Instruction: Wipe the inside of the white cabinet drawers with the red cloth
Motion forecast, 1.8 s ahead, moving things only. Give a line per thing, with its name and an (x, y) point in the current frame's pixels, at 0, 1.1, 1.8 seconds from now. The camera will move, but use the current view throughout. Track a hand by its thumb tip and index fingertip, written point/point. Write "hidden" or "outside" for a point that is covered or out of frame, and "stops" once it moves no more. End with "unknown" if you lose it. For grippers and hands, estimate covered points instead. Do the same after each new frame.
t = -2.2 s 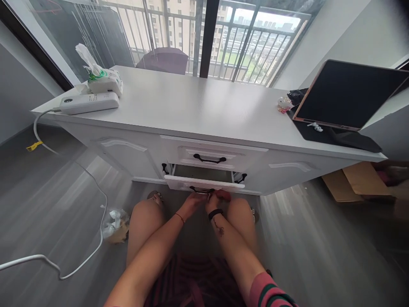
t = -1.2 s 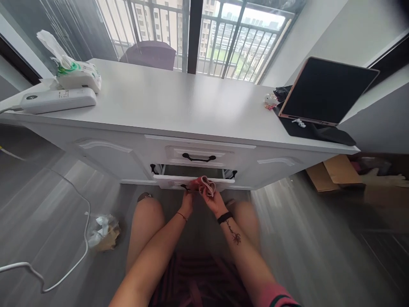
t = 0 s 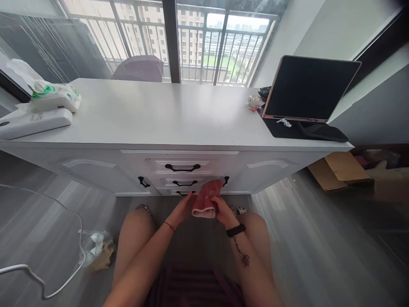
red cloth: (207, 199) outside outside
right hand: (209, 198)/(209, 196) (192, 279)/(197, 241) outside/(164, 285)

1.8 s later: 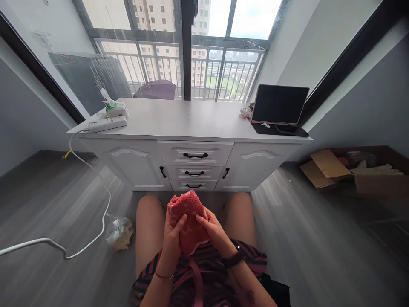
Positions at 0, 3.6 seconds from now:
red cloth: (189, 221) (245, 175)
white drawer with black handle: (196, 153) (194, 184)
left hand: (185, 213)/(174, 198) (189, 193)/(187, 195)
right hand: (195, 216)/(192, 207) (251, 170)/(248, 171)

